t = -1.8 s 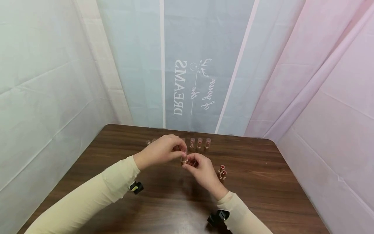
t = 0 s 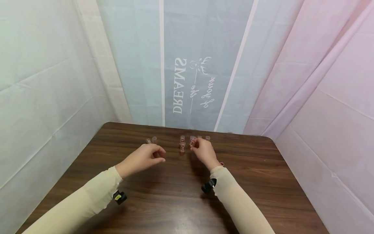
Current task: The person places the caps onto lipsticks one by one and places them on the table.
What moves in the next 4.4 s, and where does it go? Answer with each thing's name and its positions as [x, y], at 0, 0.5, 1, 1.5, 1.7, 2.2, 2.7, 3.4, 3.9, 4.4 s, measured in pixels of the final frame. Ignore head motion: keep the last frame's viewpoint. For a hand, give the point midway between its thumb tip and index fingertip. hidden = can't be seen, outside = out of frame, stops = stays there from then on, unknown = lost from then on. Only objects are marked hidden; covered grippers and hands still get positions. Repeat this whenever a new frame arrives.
left hand: [167, 160] [162, 161] [155, 155] [151, 155] [151, 155] [151, 154] [149, 147] [151, 146] [153, 147] [151, 142]
right hand: [195, 148] [194, 153] [194, 154] [198, 150] [202, 146] [218, 150] [229, 159] [231, 162] [230, 163] [234, 166]

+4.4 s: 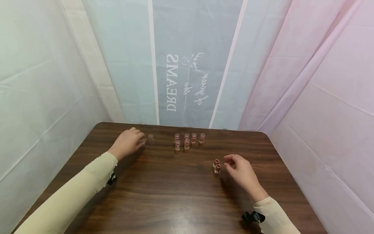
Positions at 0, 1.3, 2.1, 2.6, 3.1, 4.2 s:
rose-gold lipstick tube: [217, 169] [218, 169] [229, 155] [204, 146] [186, 150] [183, 154]
clear lipstick cap: [144, 140] [153, 149] [154, 151] [155, 154] [157, 157] [171, 148]
left hand: [145, 141] [157, 153] [158, 155] [158, 159] [160, 161] [173, 151]
right hand: [229, 162] [221, 176] [232, 162] [207, 152] [189, 157] [186, 160]

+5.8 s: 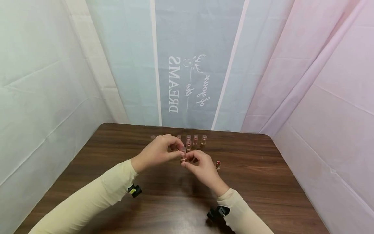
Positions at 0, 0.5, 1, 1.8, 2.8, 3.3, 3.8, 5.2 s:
rose-gold lipstick tube: [183, 159] [184, 159] [182, 158] [188, 150] [195, 143] [196, 146] stops
clear lipstick cap: [183, 152] [184, 154] [181, 152] [189, 146] [196, 139] [196, 141] stops
left hand: [185, 154] [185, 155] [180, 155] [168, 159] [162, 158] stops
right hand: [185, 163] [185, 163] [183, 164] [190, 156] [197, 146] [198, 150] [198, 151] [214, 149]

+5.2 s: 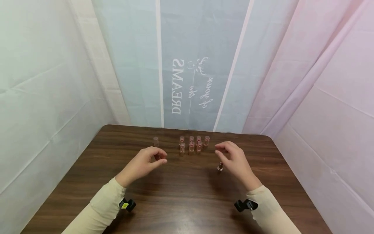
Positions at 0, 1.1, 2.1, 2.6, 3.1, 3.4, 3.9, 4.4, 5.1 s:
rose-gold lipstick tube: [220, 166] [220, 166] [220, 166] [220, 166] [221, 167] [221, 167] [221, 167] [222, 160] [218, 148]
clear lipstick cap: [156, 141] [156, 141] [157, 141] [157, 141] [157, 142] [157, 139] [165, 137] [173, 140] [181, 147]
left hand: [168, 161] [158, 143] [159, 140] [159, 140] [159, 141] [159, 138] [166, 136] [173, 140] [181, 148]
right hand: [218, 150] [224, 153] [228, 153] [231, 164] [227, 173] [225, 175] [224, 174] [225, 167] [219, 154]

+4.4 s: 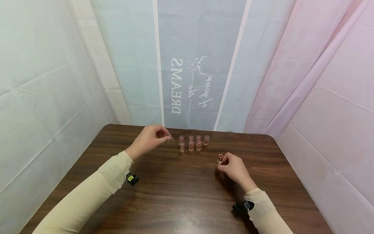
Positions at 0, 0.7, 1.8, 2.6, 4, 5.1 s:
rose-gold lipstick tube: [220, 159] [215, 147] [197, 159] [197, 161] [199, 163] [200, 164]
clear lipstick cap: [171, 138] [178, 146] [193, 149] [197, 152] [199, 158] [200, 159]
left hand: [171, 139] [179, 146] [194, 149] [198, 150] [202, 157] [203, 159]
right hand: [224, 166] [217, 153] [200, 166] [199, 166] [200, 166] [201, 169]

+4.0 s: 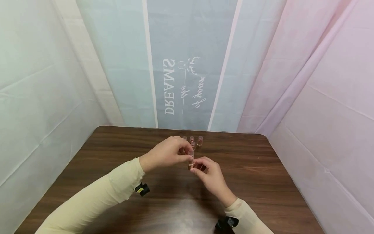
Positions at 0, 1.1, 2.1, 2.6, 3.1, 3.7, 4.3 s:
rose-gold lipstick tube: [191, 164] [192, 166] [197, 152] [200, 146] stops
clear lipstick cap: [192, 159] [193, 160] [199, 147] [202, 142] stops
left hand: [195, 159] [195, 161] [178, 161] [167, 160] [167, 162] stops
right hand: [193, 168] [194, 171] [200, 158] [202, 152] stops

